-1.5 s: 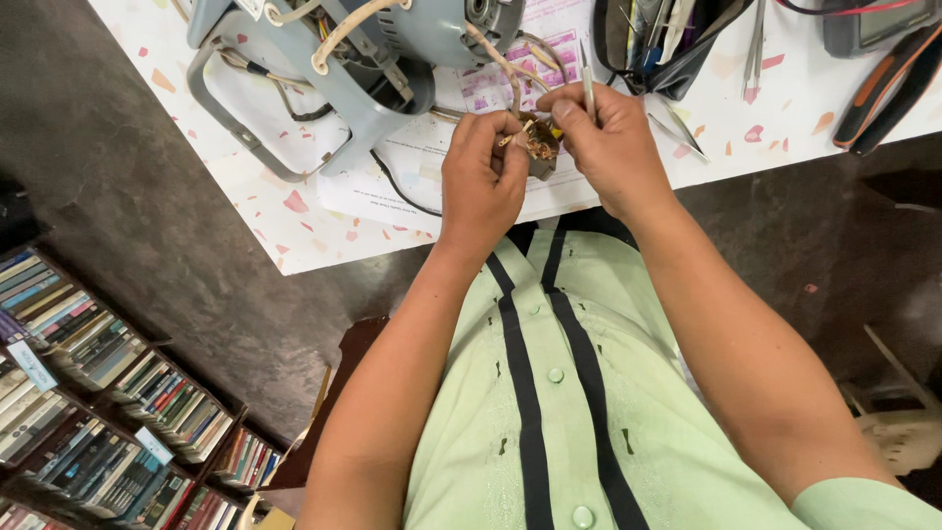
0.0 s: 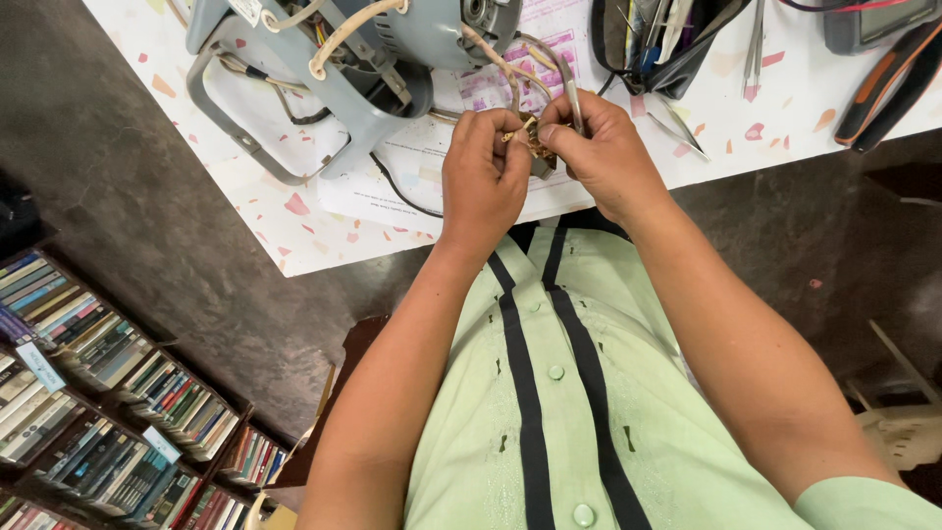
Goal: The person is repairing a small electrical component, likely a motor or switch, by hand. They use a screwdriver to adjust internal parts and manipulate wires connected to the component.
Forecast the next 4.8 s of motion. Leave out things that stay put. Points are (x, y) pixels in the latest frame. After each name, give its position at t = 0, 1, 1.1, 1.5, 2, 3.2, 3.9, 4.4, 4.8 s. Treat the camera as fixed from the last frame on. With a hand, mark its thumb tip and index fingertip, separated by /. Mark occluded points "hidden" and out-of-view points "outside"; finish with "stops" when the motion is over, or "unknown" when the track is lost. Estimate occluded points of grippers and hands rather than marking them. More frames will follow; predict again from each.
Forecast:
silver craft knife: (573, 97) (581, 100) (582, 101) (585, 108) (586, 107) (584, 104) (580, 94) (588, 101) (555, 117)
right hand: (545, 132)/(548, 134) (548, 127)/(547, 128) (548, 128)/(549, 129) (547, 133)/(547, 131) (549, 134)/(547, 133) (546, 127)/(550, 135) (541, 122)/(543, 129) (547, 125)/(553, 128) (543, 126)/(519, 108)

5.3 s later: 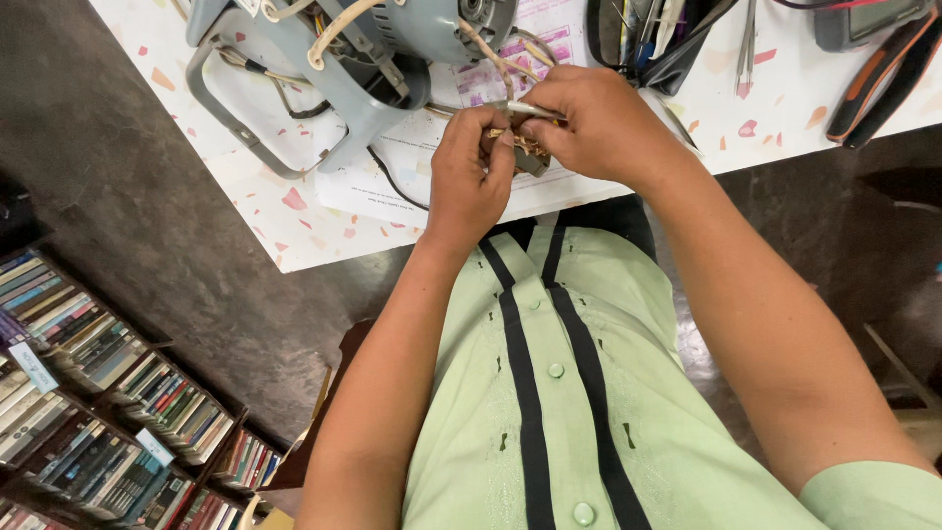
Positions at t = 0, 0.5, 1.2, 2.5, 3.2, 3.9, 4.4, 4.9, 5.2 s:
silver craft knife: (530, 110) (549, 100) (562, 88) (583, 91) (584, 85) (564, 95) (565, 102) (558, 111) (551, 110)
left hand: (503, 139)/(505, 129) (504, 135)/(506, 130) (506, 129)/(509, 126) (510, 133)/(513, 125) (507, 139)/(510, 131) (511, 124)/(511, 120) (521, 132)/(513, 133) stops
right hand: (531, 129)/(535, 133) (537, 121)/(531, 122) (544, 112)/(540, 115) (547, 114)/(548, 111) (545, 109)/(549, 101) (544, 111)/(539, 119) (550, 117)/(548, 124) (557, 131)/(586, 133) (547, 133)/(571, 140)

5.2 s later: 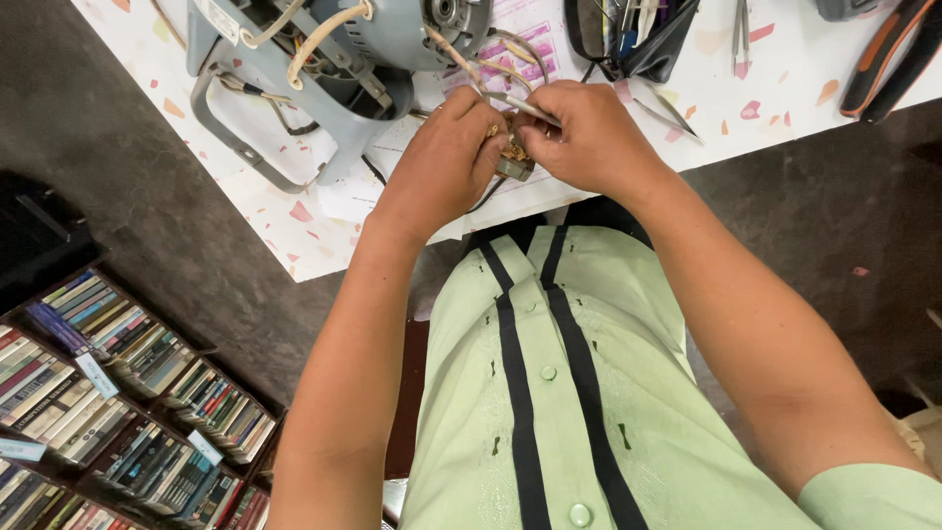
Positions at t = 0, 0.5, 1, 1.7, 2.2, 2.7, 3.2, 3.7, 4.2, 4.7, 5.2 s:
silver craft knife: (530, 110) (534, 104) (538, 107) (535, 104) (534, 97) (555, 135) (534, 135) (540, 120) (538, 125) (530, 120) (523, 120)
left hand: (498, 139)/(498, 142) (497, 161)/(502, 147) (493, 154)/(501, 145) (490, 152)/(497, 142) (489, 148)/(494, 140) stops
right hand: (528, 134)/(551, 139) (524, 132)/(540, 147) (524, 134)/(538, 147) (527, 130)/(524, 136) (521, 121)/(519, 126) (527, 150)/(523, 153) (521, 144)/(513, 139) (530, 146)/(535, 156) (528, 146)/(524, 147) (524, 143)/(543, 156) (521, 145)/(530, 138)

